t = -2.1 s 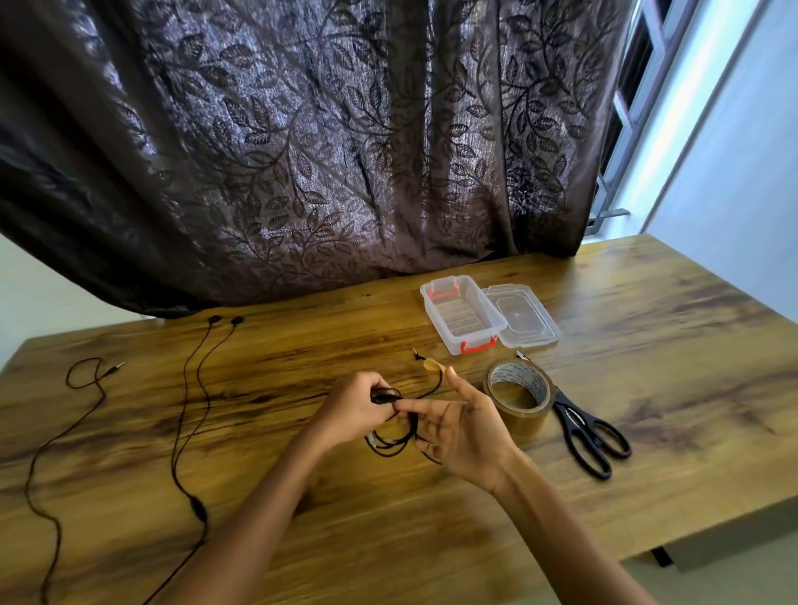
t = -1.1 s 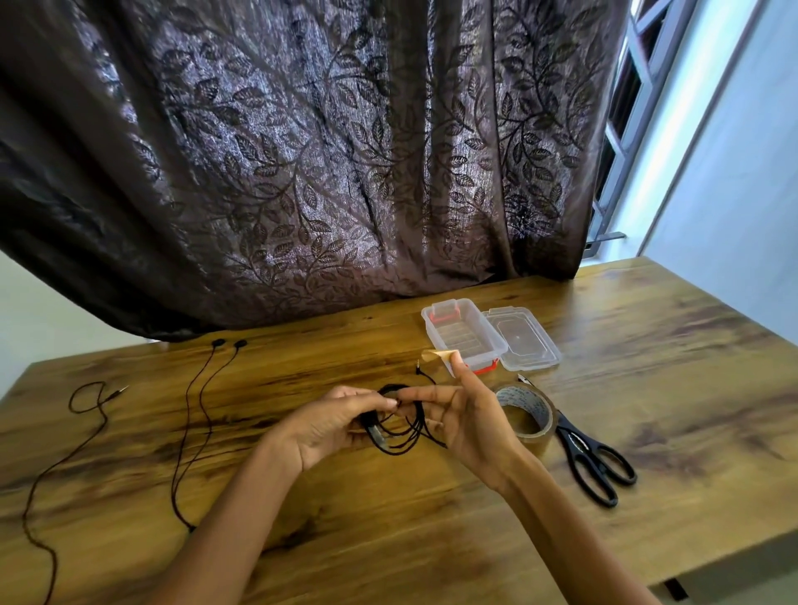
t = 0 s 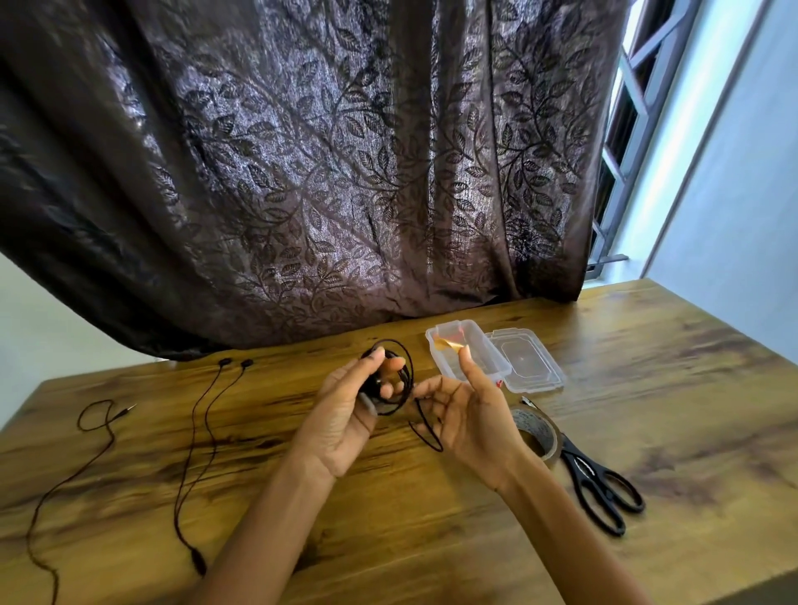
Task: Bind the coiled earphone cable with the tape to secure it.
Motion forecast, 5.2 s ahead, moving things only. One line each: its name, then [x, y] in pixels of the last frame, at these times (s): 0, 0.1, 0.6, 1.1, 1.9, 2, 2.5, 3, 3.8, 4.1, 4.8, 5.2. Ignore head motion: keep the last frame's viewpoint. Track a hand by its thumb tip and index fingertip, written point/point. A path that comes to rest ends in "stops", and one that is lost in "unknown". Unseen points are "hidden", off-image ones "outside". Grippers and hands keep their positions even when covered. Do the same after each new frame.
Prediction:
black earphone cable with silver earbuds: [388, 378] [384, 375] [346, 365] [368, 356] [398, 366] [397, 361] [365, 324] [383, 350] [400, 360] [399, 357] [399, 367] [400, 372]
strip of brown tape: [450, 344] [452, 350] [469, 373] [446, 355] [493, 251] [488, 271] [458, 361] [513, 279] [445, 304] [443, 310] [409, 353] [422, 344]
left hand: [386, 355]/[391, 354] [384, 350]/[387, 348] [336, 325]/[354, 325] [352, 314]/[398, 321] [376, 323]/[427, 352] [368, 318]/[428, 343] [345, 300]/[383, 292] [361, 330]/[404, 336] [392, 323]/[418, 343] [407, 333]/[405, 344] [405, 342]/[420, 346] [399, 329]/[407, 351]
right hand: [458, 348]/[411, 397] [460, 354]/[418, 407] [482, 372]/[419, 430] [467, 353]/[390, 389] [495, 269]/[444, 350] [489, 286]/[431, 363] [463, 364]/[408, 439] [519, 298]/[413, 381] [454, 302]/[426, 326] [448, 305]/[425, 332] [418, 347]/[417, 342] [425, 344]/[409, 337]

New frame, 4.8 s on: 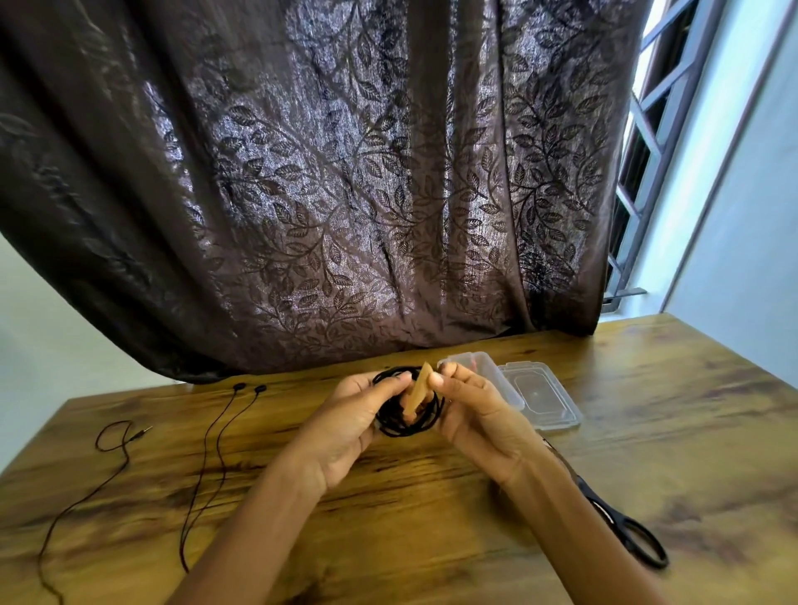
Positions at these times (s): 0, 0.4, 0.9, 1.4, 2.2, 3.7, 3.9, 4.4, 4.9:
strip of brown tape: [418, 388] [431, 380] [434, 371] [468, 339] [417, 366] [414, 356] [418, 356] [414, 370] [405, 366]
left hand: [414, 376]/[429, 381] [408, 364]/[415, 386] [409, 363]/[411, 387] [407, 363]/[407, 390] [409, 363]/[415, 392] [425, 366]/[437, 375] [420, 374]/[423, 380] [412, 373]/[415, 385] [404, 368]/[410, 393]
right hand: [426, 383]/[426, 376] [433, 380]/[419, 371] [440, 369]/[409, 379] [470, 338]/[465, 337] [434, 373]/[420, 373] [417, 370]/[431, 360] [417, 372]/[430, 364] [408, 379]/[427, 367] [415, 373]/[395, 361]

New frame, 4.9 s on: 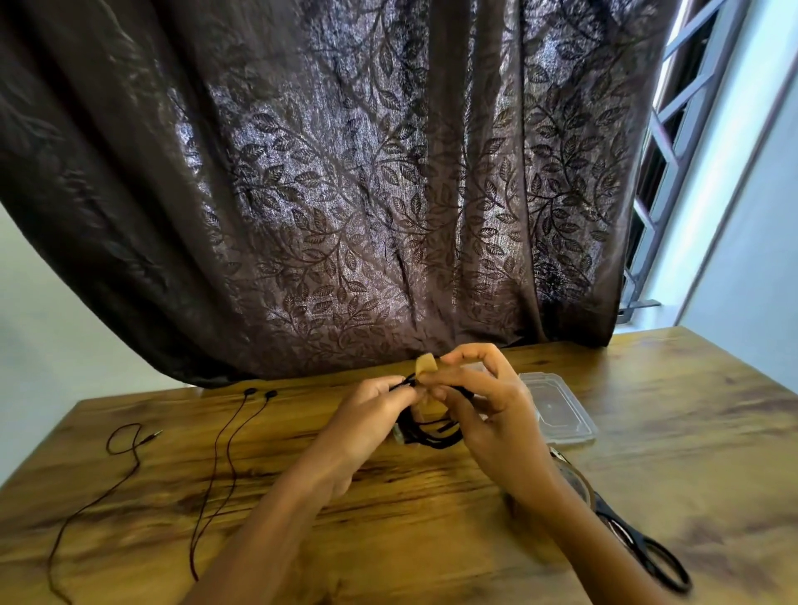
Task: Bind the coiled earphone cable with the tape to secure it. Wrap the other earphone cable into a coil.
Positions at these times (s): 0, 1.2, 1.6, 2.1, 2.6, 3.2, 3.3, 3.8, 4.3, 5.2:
black earphone cable with silver earbuds: [430, 415] [434, 416] [441, 420] [452, 421] [456, 430] [448, 464] [446, 479] [446, 529] [435, 529] [442, 514]
strip of brown tape: [428, 378] [440, 385] [444, 398] [451, 399] [451, 403] [448, 438] [446, 453] [444, 504] [438, 505] [433, 507]
left hand: [426, 380]/[433, 406] [435, 393]/[446, 391] [437, 402]/[452, 405] [444, 397]/[463, 405] [452, 412]/[459, 417] [440, 441]/[449, 450] [436, 456]/[443, 461] [427, 496]/[429, 506] [410, 491]/[405, 498] outside
right hand: [438, 386]/[419, 373] [470, 400]/[443, 387] [454, 379]/[438, 368] [452, 404]/[449, 379] [452, 406]/[460, 399] [459, 439]/[452, 428] [463, 457]/[457, 446] [464, 509]/[467, 511] [454, 496]/[457, 495] [171, 597]/[175, 599]

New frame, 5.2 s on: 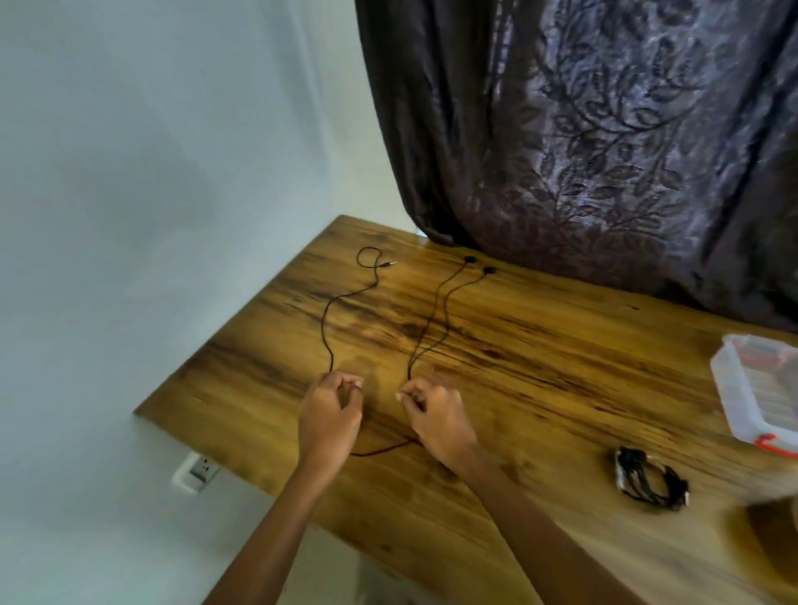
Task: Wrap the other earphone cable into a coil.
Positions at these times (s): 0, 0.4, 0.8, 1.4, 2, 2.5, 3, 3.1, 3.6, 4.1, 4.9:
black earphone cable with black earbuds: [410, 372] [410, 372] [410, 372] [413, 403] [463, 346] [695, 410] outside outside outside outside outside
left hand: [356, 383]/[365, 381] [316, 335]/[324, 332] [317, 307]/[323, 307] [365, 263]/[372, 266] [545, 220]/[558, 226] outside outside outside outside outside outside
right hand: [400, 391]/[400, 393] [374, 304]/[378, 300] [393, 273]/[385, 254] [394, 262]/[393, 263] [555, 237]/[569, 213] outside outside outside outside outside outside

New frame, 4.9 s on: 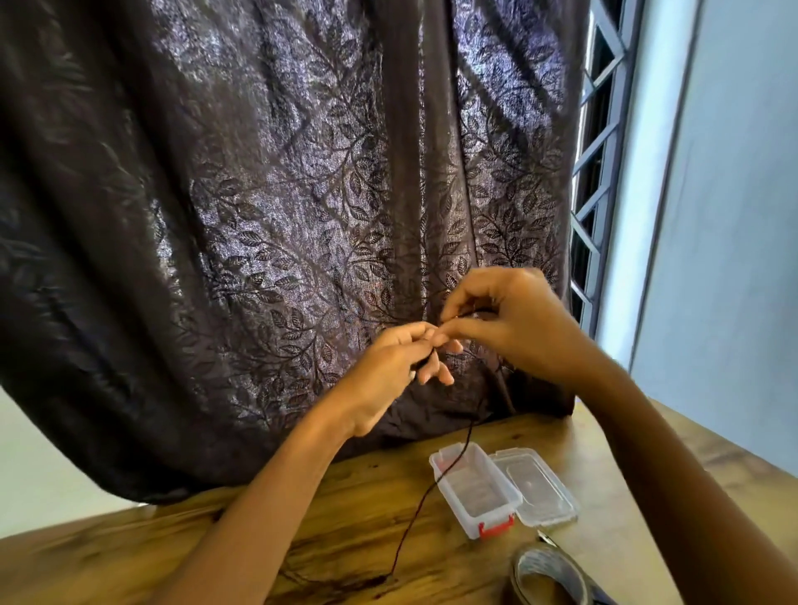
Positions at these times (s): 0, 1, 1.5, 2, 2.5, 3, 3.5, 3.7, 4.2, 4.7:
black earphone cable with black earbuds: [464, 447] [390, 364] [420, 357] [403, 345] [379, 359] [425, 353] [410, 358] [399, 355] [370, 355] [417, 377]
left hand: [435, 337]/[453, 352] [386, 307]/[408, 297] [422, 350]/[452, 357] [398, 324]/[430, 317] [377, 346]/[399, 319] [419, 354]/[451, 354] [407, 338]/[433, 329] [389, 326]/[422, 311] [364, 327]/[388, 312] [415, 345]/[450, 363]
right hand: [433, 331]/[441, 322] [413, 407]/[403, 393] [426, 328]/[429, 324] [430, 365]/[418, 373] [405, 403]/[402, 400] [433, 327]/[427, 308] [418, 347]/[405, 348] [417, 372]/[401, 381] [405, 418]/[408, 423] [431, 305]/[434, 286]

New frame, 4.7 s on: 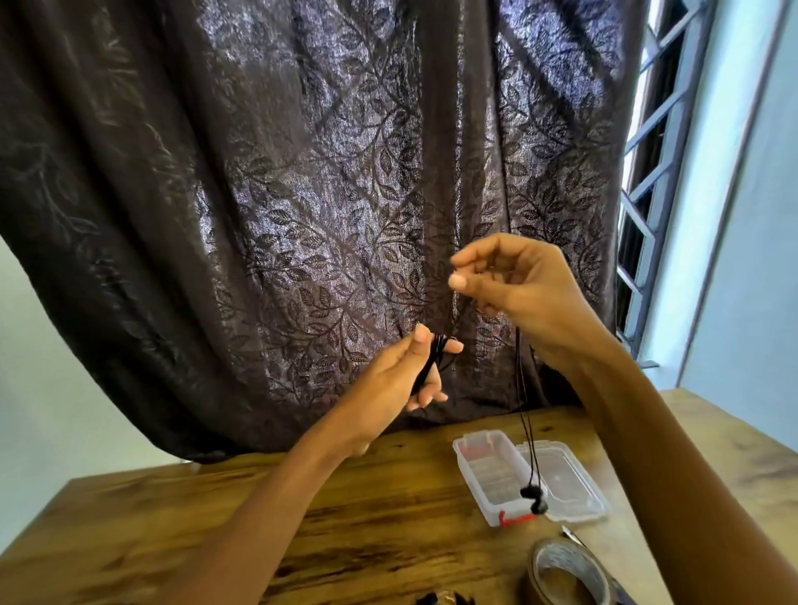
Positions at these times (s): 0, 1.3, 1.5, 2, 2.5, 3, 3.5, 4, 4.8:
black earphone cable with black earbuds: [431, 359] [381, 346] [394, 368] [385, 336] [383, 349] [372, 375] [386, 433] [414, 534] outside
left hand: [430, 326]/[469, 347] [381, 335]/[401, 308] [401, 339]/[436, 357] [371, 309]/[417, 305] [395, 368]/[398, 297] [387, 401]/[384, 331] [366, 454]/[413, 410] [394, 551]/[430, 523] outside
right hand: [448, 285]/[453, 266] [401, 363]/[381, 361] [403, 335]/[396, 328] [419, 340]/[419, 333] [392, 375]/[381, 375] [386, 402]/[382, 391] [405, 425]/[386, 435] [427, 519]/[414, 521] outside

